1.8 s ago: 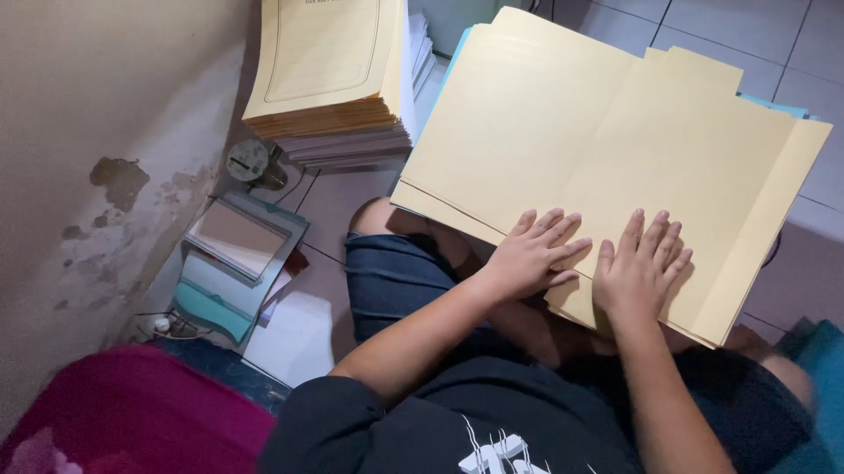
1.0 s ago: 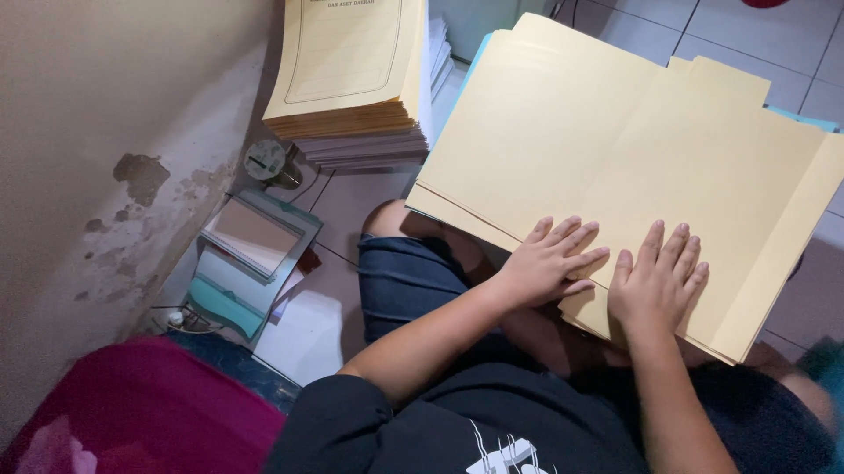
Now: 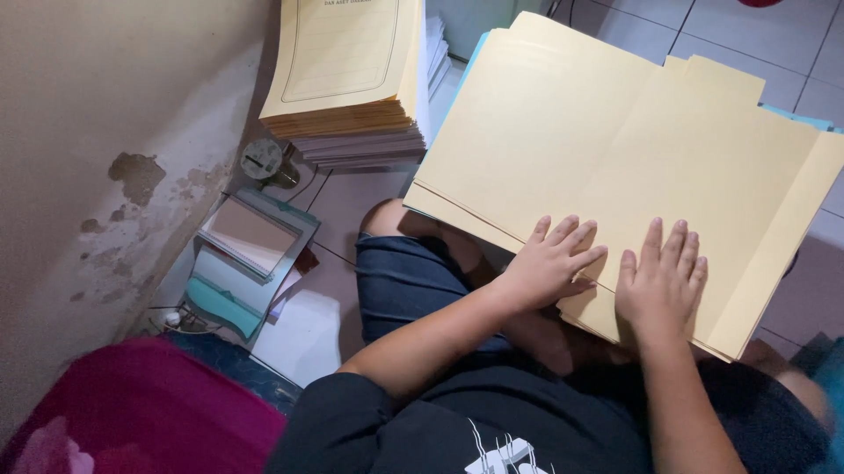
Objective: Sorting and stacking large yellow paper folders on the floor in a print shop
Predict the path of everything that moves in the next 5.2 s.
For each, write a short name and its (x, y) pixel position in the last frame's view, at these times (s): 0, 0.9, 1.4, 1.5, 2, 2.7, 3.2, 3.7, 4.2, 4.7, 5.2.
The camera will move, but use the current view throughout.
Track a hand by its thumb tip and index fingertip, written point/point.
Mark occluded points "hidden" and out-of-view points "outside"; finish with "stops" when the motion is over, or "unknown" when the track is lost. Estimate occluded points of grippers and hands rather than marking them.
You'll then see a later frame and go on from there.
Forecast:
yellow paper folder: (613, 171) (616, 171) (614, 167) (613, 166) (616, 175) (615, 170) (593, 165) (592, 153) stops
left hand: (594, 284)/(602, 249) (597, 284)/(599, 248) (593, 287)/(606, 249) (595, 285)/(609, 247) (600, 275)/(612, 257) (595, 245)/(614, 235) (620, 296)/(651, 288) (621, 298)/(652, 284) (617, 296)/(653, 282) (624, 296)/(655, 281) (627, 273)/(665, 275)
right hand: (629, 253)/(660, 223) (627, 254)/(663, 222) (658, 261)/(707, 237) (643, 251)/(692, 226) (720, 277)/(753, 256) (713, 309)/(728, 262) (678, 255)/(715, 226) (689, 234)/(726, 204) (719, 192)/(754, 163) (746, 142)/(783, 119) (785, 176)/(786, 164)

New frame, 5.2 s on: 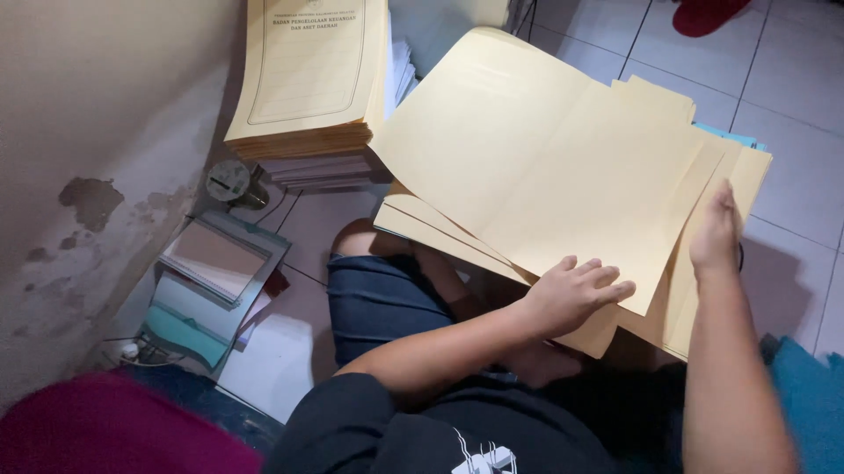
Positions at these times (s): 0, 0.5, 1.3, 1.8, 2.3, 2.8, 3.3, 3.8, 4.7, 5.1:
yellow paper folder: (547, 171) (639, 288) (568, 189) (585, 193) (576, 189) (584, 195) (573, 189) (580, 189) stops
left hand: (591, 286)/(625, 287) (520, 294)/(532, 288) (559, 270)/(548, 221) (522, 165)/(501, 126) (515, 148)/(496, 112) (556, 213)/(545, 166) (510, 156)/(489, 119) (521, 153)/(501, 116) (535, 157)/(531, 124) (524, 171)/(504, 137)
right hand: (725, 192)/(726, 180) (775, 328)/(769, 327) (666, 209)/(670, 191) (633, 187)/(671, 160) (585, 139)/(606, 110) (645, 220)/(680, 189) (594, 173)/(625, 142) (608, 141)/(640, 116) (542, 163)/(552, 128) (637, 183)/(670, 161)

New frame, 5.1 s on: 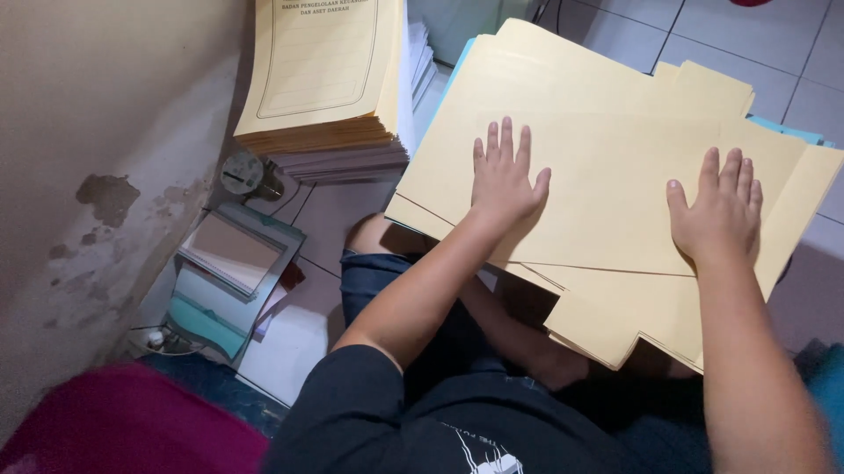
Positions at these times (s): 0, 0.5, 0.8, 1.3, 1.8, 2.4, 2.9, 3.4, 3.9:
yellow paper folder: (607, 191) (606, 192) (601, 189) (599, 189) (590, 191) (602, 192) (632, 179) (583, 134) (360, 60)
left hand: (546, 170)/(525, 132) (549, 176)/(544, 136) (533, 151)/(510, 108) (533, 151)/(506, 110) (526, 150)/(503, 109) (519, 266)/(526, 222) (510, 244)/(514, 216) (441, 215)/(448, 218) (282, 104)/(218, 72)
right hand: (672, 183)/(712, 157) (552, 170)/(563, 135) (658, 152)/(697, 118) (639, 224)/(683, 191) (643, 143)/(678, 113) (676, 251)/(729, 231) unknown

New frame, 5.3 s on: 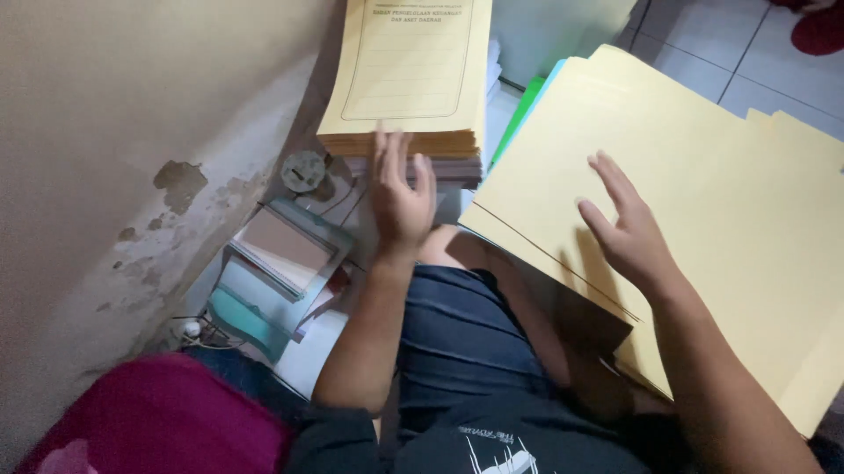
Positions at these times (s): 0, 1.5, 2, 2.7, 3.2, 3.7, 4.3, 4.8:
yellow paper folder: (679, 217) (706, 236) (707, 240) (708, 237) (708, 236) (712, 225) (710, 218) (709, 211)
left hand: (433, 162)/(420, 137) (608, 354)/(660, 322) (611, 361)/(659, 324) (618, 371)/(657, 327) (674, 322)/(658, 310) (676, 310)/(691, 294) (671, 297)/(678, 292) (646, 293)/(674, 285)
right hand: (581, 200)/(593, 164) (636, 373)/(663, 327) (636, 378)/(666, 329) (646, 368)/(663, 337) (721, 339)/(716, 336) (681, 315)/(714, 284) (711, 316)/(754, 289) (706, 298)/(748, 273)

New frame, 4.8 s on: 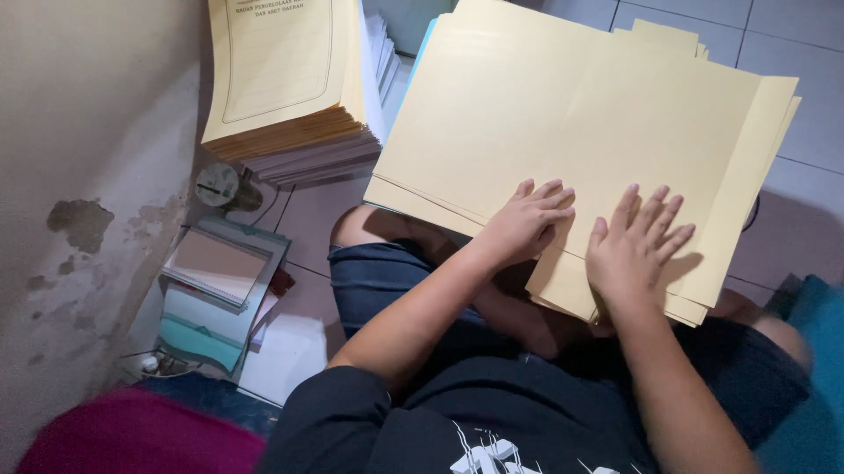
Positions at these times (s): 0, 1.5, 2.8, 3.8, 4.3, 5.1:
yellow paper folder: (574, 138) (575, 152) (562, 145) (552, 145) (554, 143) (546, 142)
left hand: (552, 230)/(575, 217) (561, 240)/(578, 217) (567, 250)/(582, 235) (602, 277)/(632, 263) stops
right hand: (595, 222)/(628, 189) (616, 222)/(645, 189) (651, 270)/(681, 238) (665, 184)/(697, 153) (694, 130)/(724, 101) (681, 105)/(713, 77)

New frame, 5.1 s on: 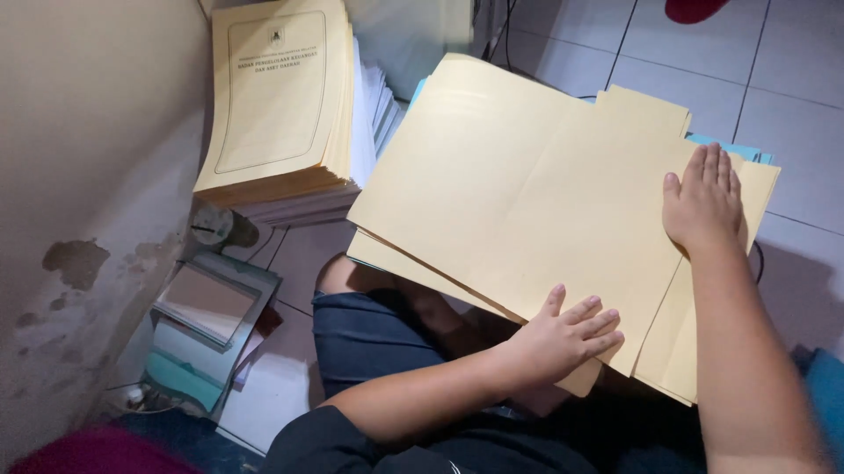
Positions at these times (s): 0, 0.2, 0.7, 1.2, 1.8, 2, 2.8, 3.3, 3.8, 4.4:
yellow paper folder: (534, 204) (542, 209) (560, 331) (554, 216) (527, 197) (521, 202) (531, 200) (525, 200) (526, 202) (538, 196)
left hand: (584, 350)/(619, 333) (591, 365)/(620, 345) (397, 342)/(426, 329) (385, 238)/(382, 210) (414, 177)/(409, 151) (430, 191)/(405, 156) (499, 190)/(482, 145) (460, 161)/(439, 129) (464, 186)/(442, 157) (512, 164)/(514, 131)
right hand: (672, 174)/(706, 147) (741, 171)/(753, 155) (811, 321)/(813, 275) (720, 255)/(741, 249) (628, 222)/(654, 198) (618, 237)/(650, 205) (559, 170)/(591, 135) (566, 166)/(598, 134) (596, 280)/(631, 243) (525, 161)/(533, 129)

